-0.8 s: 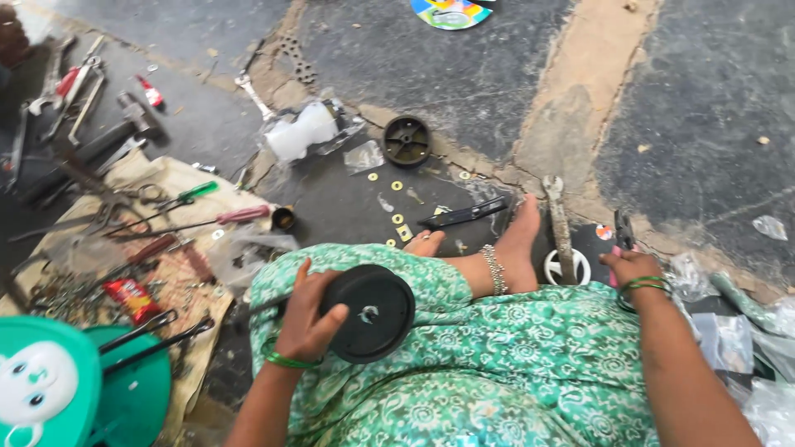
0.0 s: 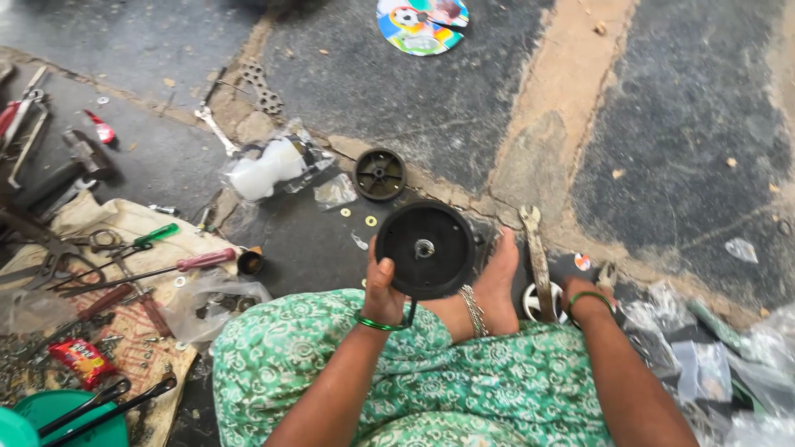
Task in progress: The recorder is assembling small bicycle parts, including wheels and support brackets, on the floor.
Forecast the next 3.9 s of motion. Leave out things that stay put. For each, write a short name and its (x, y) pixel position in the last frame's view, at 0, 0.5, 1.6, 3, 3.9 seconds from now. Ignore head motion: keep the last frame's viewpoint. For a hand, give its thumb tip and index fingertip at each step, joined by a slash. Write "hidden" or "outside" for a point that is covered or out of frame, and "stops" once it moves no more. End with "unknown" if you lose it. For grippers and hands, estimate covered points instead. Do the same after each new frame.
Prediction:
black training wheel with bracket: (424, 250) (429, 245) (440, 276) (453, 276) (458, 277)
white three-spoke hubcap: (545, 302) (589, 304) (440, 295) (452, 291) (462, 288)
left hand: (389, 263)/(395, 228) (397, 250)/(399, 223) (440, 297)/(430, 246) (450, 307)/(427, 241) (437, 286)/(437, 243)
right hand: (563, 297)/(566, 292) (604, 302)/(610, 294) (465, 270)/(449, 262) (467, 279)/(481, 249) (493, 281)/(483, 262)

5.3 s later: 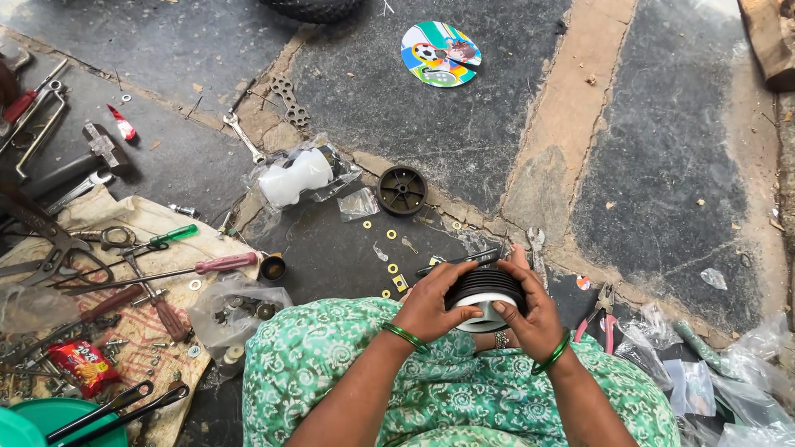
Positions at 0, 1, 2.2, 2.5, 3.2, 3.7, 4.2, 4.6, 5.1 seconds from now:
black training wheel with bracket: (484, 297) (484, 292) (482, 294) (481, 295) (477, 282) (477, 279) (474, 280) (478, 285) (481, 270)
white three-spoke hubcap: (484, 312) (483, 300) (481, 310) (480, 310) (479, 290) (477, 285) (473, 290) (477, 292) (481, 275)
left hand: (482, 315)/(475, 262) (473, 285)/(465, 251) (479, 295)/(468, 260) (477, 295)/(466, 261) (465, 273)/(455, 254) (461, 271)/(454, 248) (475, 295)/(451, 255) (469, 288)/(448, 253) (480, 294)/(446, 248)
right hand: (495, 304)/(502, 264) (506, 281)/(509, 264) (482, 284)/(495, 258) (483, 290)/(488, 262) (504, 278)/(502, 249) (501, 279)/(504, 248) (488, 277)/(500, 249) (494, 272)/(497, 250) (487, 274)/(504, 252)

